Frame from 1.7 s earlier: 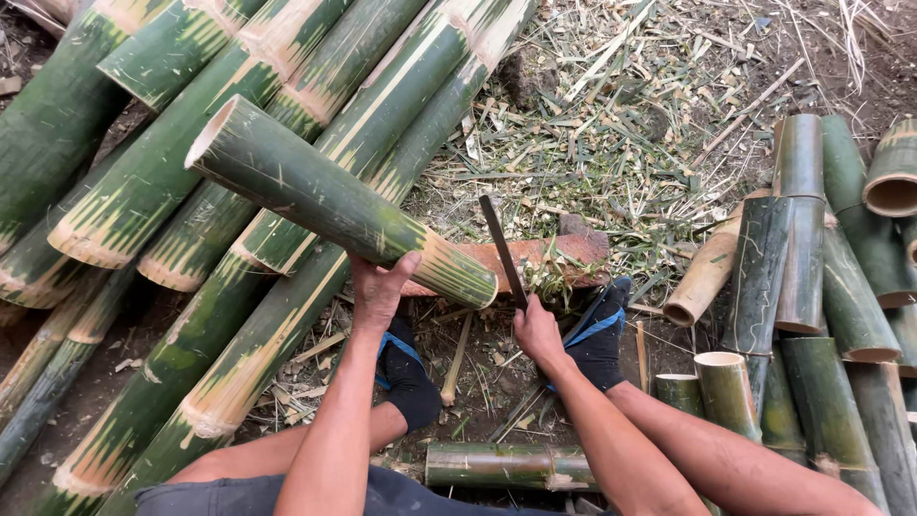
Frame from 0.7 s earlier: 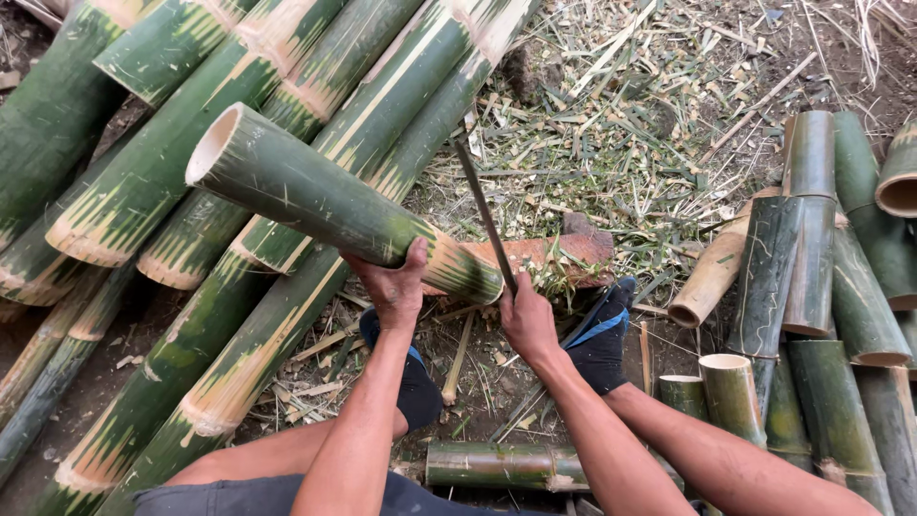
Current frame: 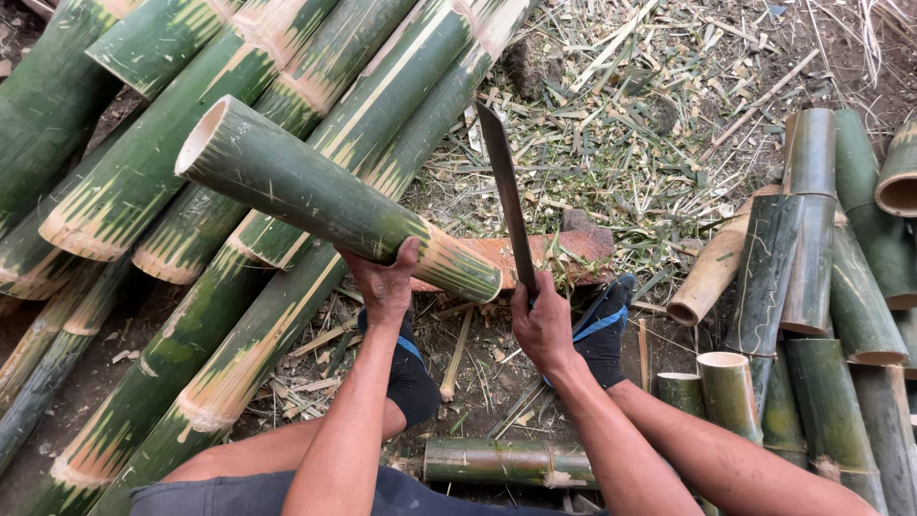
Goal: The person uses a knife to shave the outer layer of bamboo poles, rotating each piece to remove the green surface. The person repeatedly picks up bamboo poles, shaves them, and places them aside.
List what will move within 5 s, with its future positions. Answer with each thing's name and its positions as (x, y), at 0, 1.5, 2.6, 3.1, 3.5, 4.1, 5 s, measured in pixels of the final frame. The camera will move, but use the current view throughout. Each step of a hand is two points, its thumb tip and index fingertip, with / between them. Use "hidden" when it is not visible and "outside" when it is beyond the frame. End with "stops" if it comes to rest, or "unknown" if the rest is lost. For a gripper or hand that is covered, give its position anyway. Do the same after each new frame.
long dark knife: (507, 201) (489, 218) (503, 230) (499, 224) (490, 234) (505, 248) (493, 209)
left hand: (414, 240)/(344, 214) (416, 248)/(338, 220) (421, 249)/(356, 218) (414, 254)/(362, 222) (421, 254)/(362, 222) (422, 260)/(364, 224) (440, 252)/(363, 224)
right hand: (521, 287)/(527, 288) (508, 294)/(514, 289) (516, 293)/(525, 287) (516, 291)/(525, 287) (509, 294)/(515, 281) (521, 307)/(531, 299) (514, 287)/(520, 287)

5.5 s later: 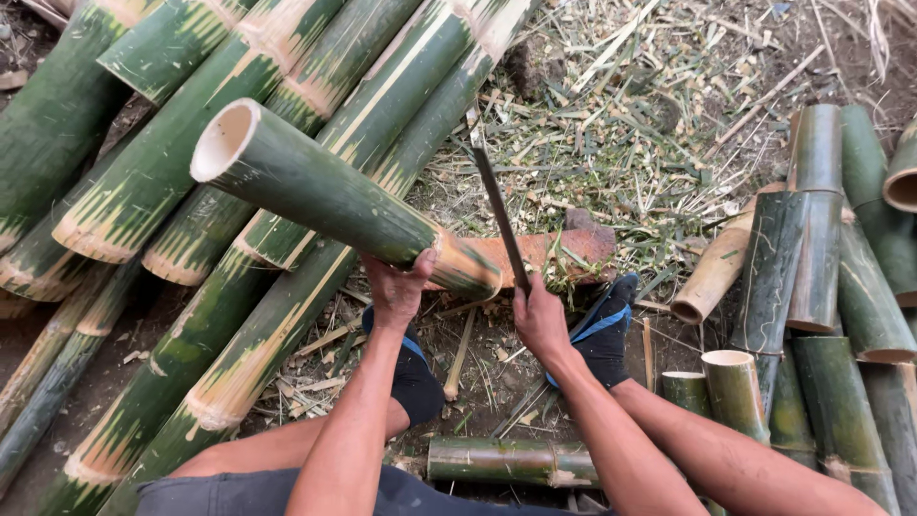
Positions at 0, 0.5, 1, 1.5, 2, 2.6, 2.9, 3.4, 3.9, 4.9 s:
green bamboo tube: (340, 202) (330, 205) (325, 210) (331, 215) (335, 228) (480, 313) (528, 314) (574, 278) (576, 266) (378, 214)
long dark knife: (502, 221) (500, 230) (497, 229) (498, 244) (500, 260) (512, 257) (521, 251) (544, 328) (548, 352) (531, 282)
left hand: (431, 258)/(380, 224) (419, 258)/(377, 222) (417, 259)/(385, 228) (410, 267)/(382, 232) (395, 270)/(378, 238) (403, 295)/(458, 273) (452, 301)/(500, 298) (520, 361)/(458, 298) (566, 334)/(516, 262) (457, 254)/(370, 214)
right hand: (520, 291)/(526, 290) (520, 297)/(526, 292) (517, 292)/(525, 287) (515, 298)/(524, 291) (523, 317)/(534, 312) (535, 366)/(534, 349) (538, 367)/(551, 352) (545, 379)/(559, 336) (548, 386)/(561, 347) (537, 346)/(547, 334)

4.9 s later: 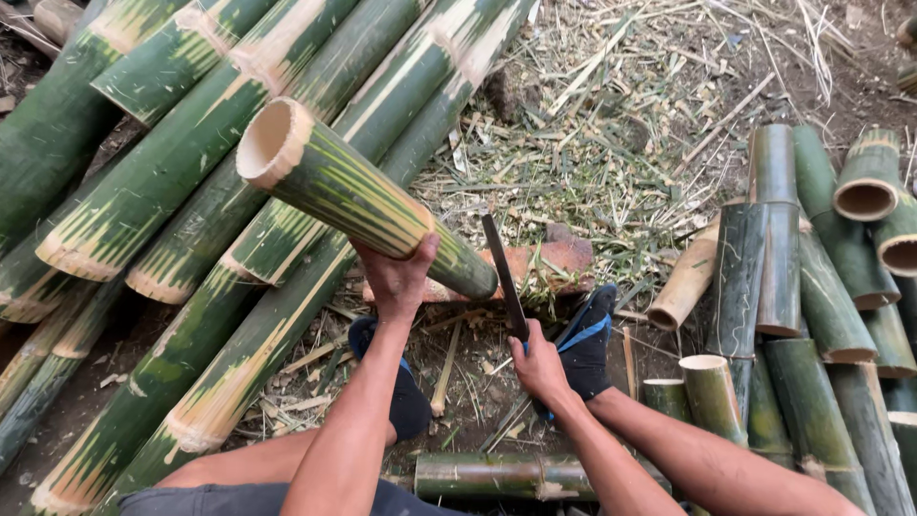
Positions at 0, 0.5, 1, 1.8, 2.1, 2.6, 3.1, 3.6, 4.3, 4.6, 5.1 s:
green bamboo tube: (361, 204) (343, 189) (329, 197) (338, 193) (348, 193) (347, 185) (341, 198) (333, 201) (333, 206) stops
long dark knife: (504, 278) (512, 204) (502, 209) (487, 225) (494, 207) (491, 246) (484, 248) (481, 237) (492, 241) (493, 221) (497, 227)
left hand: (433, 238)/(353, 206) (404, 215)/(343, 193) (392, 228)/(345, 204) (405, 233)/(364, 205) (412, 233)/(365, 202) (420, 229)/(343, 201) (412, 230)/(343, 212) (407, 241)/(342, 217) (407, 245)/(339, 218) (408, 247)/(353, 220) (406, 248)/(351, 221)
right hand: (512, 337)/(521, 327) (518, 293)/(529, 285) (517, 288)/(527, 286) (511, 289)/(517, 287) (512, 286)/(522, 285) (505, 305)/(517, 300) (506, 304)/(509, 302) (506, 298)/(510, 295) stops

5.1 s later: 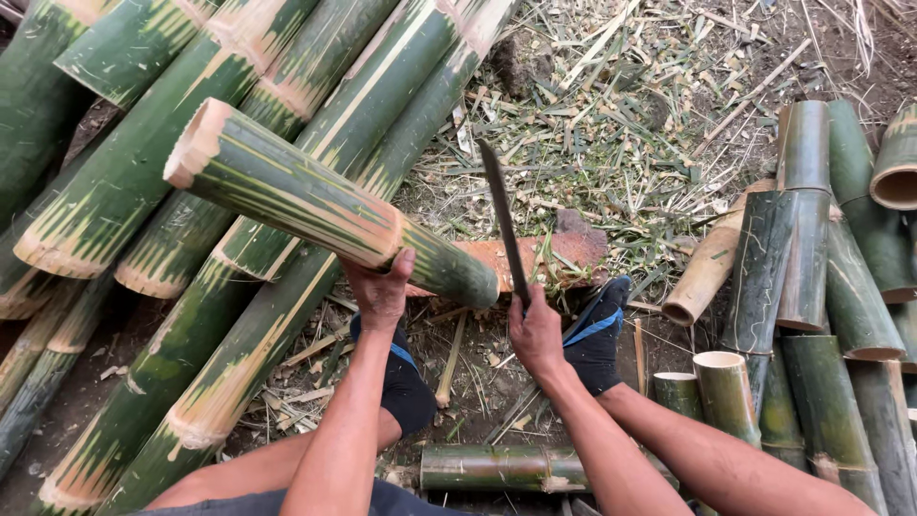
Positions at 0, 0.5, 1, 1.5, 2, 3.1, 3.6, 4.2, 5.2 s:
long dark knife: (504, 224) (500, 257) (496, 238) (500, 247) (491, 226) (482, 238) (497, 254) (524, 205) (520, 201)
left hand: (408, 253)/(347, 222) (414, 251)/(337, 226) (426, 253)/(350, 230) (427, 255)/(348, 234) (423, 258)/(358, 232) (427, 266)/(363, 235) (415, 269)/(351, 233) (415, 252)/(341, 229) (416, 261)/(358, 230)
right hand: (514, 299)/(522, 293) (513, 314)/(525, 310) (513, 297)/(520, 293) (514, 302)/(522, 296) (515, 293)/(522, 291) (504, 295)/(513, 292) (515, 311)/(526, 307) (529, 288)/(537, 285) (528, 289)/(538, 286)

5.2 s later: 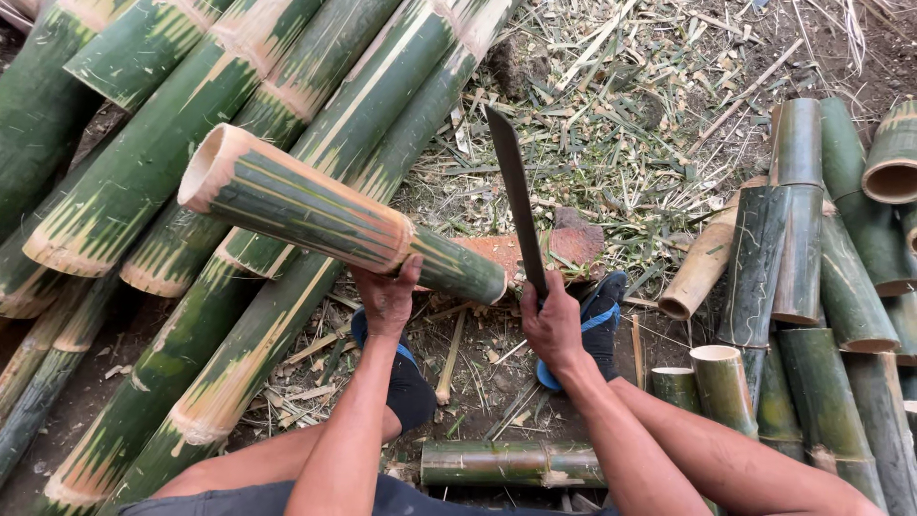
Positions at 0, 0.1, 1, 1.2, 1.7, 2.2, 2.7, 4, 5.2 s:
long dark knife: (519, 201) (498, 226) (508, 252) (511, 201) (500, 198) (503, 213) (485, 211) (508, 237) (501, 219)
left hand: (416, 260)/(360, 230) (418, 261)/(361, 230) (417, 253)/(341, 223) (416, 253)/(341, 223) (436, 257)/(363, 223) (423, 259)/(377, 229) (426, 262)/(368, 229) (430, 253)/(344, 233) (422, 255)/(346, 234)
right hand: (528, 287)/(538, 285) (520, 292)/(529, 287) (519, 309)/(530, 305) (529, 288)/(539, 285) (521, 280)/(530, 279) (524, 287)/(530, 284) (512, 284)/(521, 282) (521, 290)/(530, 282) (524, 297)/(533, 293)

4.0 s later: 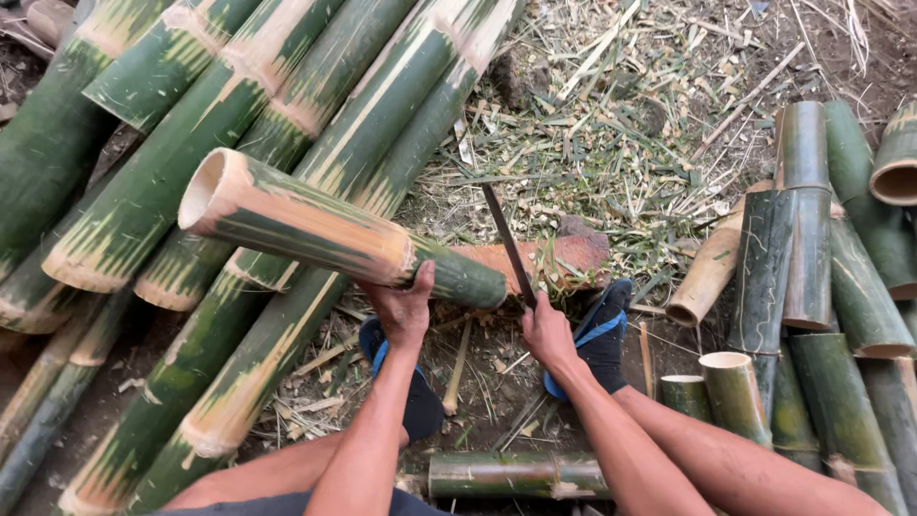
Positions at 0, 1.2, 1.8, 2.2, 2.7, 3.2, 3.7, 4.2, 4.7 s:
long dark knife: (509, 245) (501, 227) (505, 209) (499, 229) (505, 259) (510, 213) (489, 213) (495, 224) (499, 231)
left hand: (430, 263)/(344, 244) (421, 264)/(346, 244) (415, 263)/(354, 239) (417, 268)/(355, 238) (412, 269)/(349, 238) (415, 255)/(346, 232) (425, 257)/(349, 232) (424, 264)/(360, 232) (420, 266)/(368, 236)
right hand: (522, 298)/(531, 290) (525, 305)/(534, 301) (525, 295)/(533, 290) (525, 302)/(535, 297) (523, 316)/(533, 312) (526, 299)/(537, 294) (512, 291)/(519, 291) (517, 300)/(526, 298) (522, 300)/(531, 295)

